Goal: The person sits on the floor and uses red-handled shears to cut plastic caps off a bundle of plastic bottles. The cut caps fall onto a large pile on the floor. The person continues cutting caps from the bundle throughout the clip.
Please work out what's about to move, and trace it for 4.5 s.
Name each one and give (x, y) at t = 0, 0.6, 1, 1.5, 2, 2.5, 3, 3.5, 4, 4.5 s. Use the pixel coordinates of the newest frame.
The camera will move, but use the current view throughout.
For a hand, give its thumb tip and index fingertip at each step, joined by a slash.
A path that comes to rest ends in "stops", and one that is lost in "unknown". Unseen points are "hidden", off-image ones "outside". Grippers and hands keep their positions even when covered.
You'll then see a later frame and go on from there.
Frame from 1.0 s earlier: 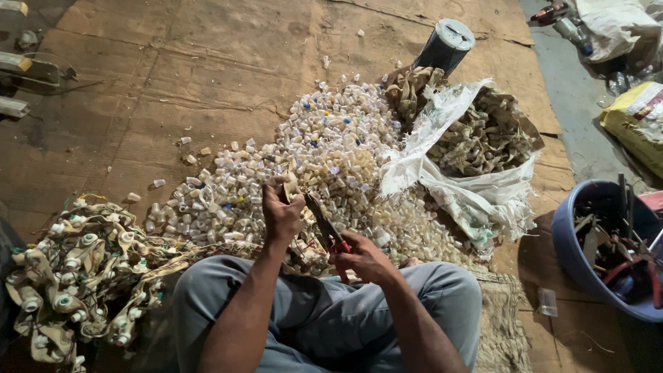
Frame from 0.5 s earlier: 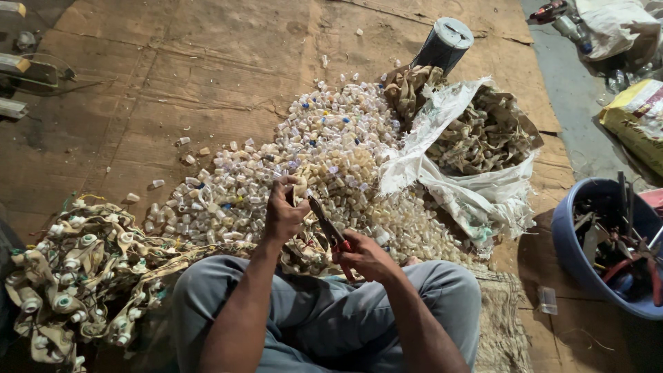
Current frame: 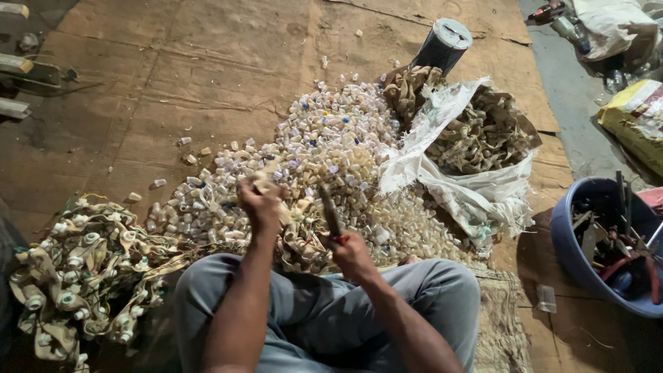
red-handled shears: (333, 221) (341, 221) (364, 210) (364, 216) (334, 240) (323, 247) (381, 200) (388, 200) (376, 198) (372, 219)
beige strip bundle with plastic caps: (290, 218) (290, 226) (305, 233) (312, 244) (279, 219) (271, 233) (307, 267) (310, 270) (241, 213) (193, 204)
left hand: (280, 184)/(265, 174) (273, 195)/(267, 176) (312, 278)/(312, 243) (307, 256)/(312, 241) (262, 209)/(253, 198) (236, 210)/(238, 210) (293, 271)/(299, 265) (293, 271)/(307, 264) (208, 208)/(209, 202) (175, 212)/(166, 201)
right hand: (325, 238)/(328, 248) (338, 232)/(337, 230) (359, 212)/(357, 220) (354, 217)/(354, 224) (345, 252)/(335, 241) (338, 251)/(326, 237) (393, 201)/(382, 209) (396, 202)/(386, 212) (359, 216)/(372, 201) (307, 226)/(310, 214)

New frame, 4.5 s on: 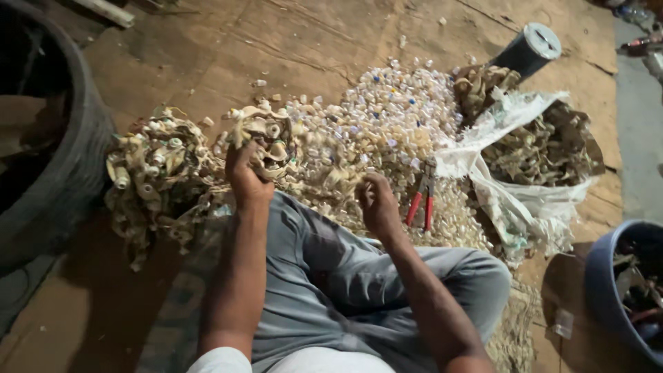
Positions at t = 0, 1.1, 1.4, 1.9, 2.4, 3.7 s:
large tangle of beige strips with white sockets: (161, 176) (176, 178) (168, 192) (3, 236) (122, 335) (110, 300)
left hand: (252, 146)/(246, 134) (166, 211)/(185, 202) (191, 231)/(198, 218) (107, 290)/(89, 273) (124, 342)/(82, 355) (144, 324)/(115, 316)
right hand: (360, 191)/(365, 181) (169, 203)/(175, 159) (173, 243)/(139, 192) (138, 285)/(125, 229) (204, 282)/(188, 279) (178, 346)/(149, 342)

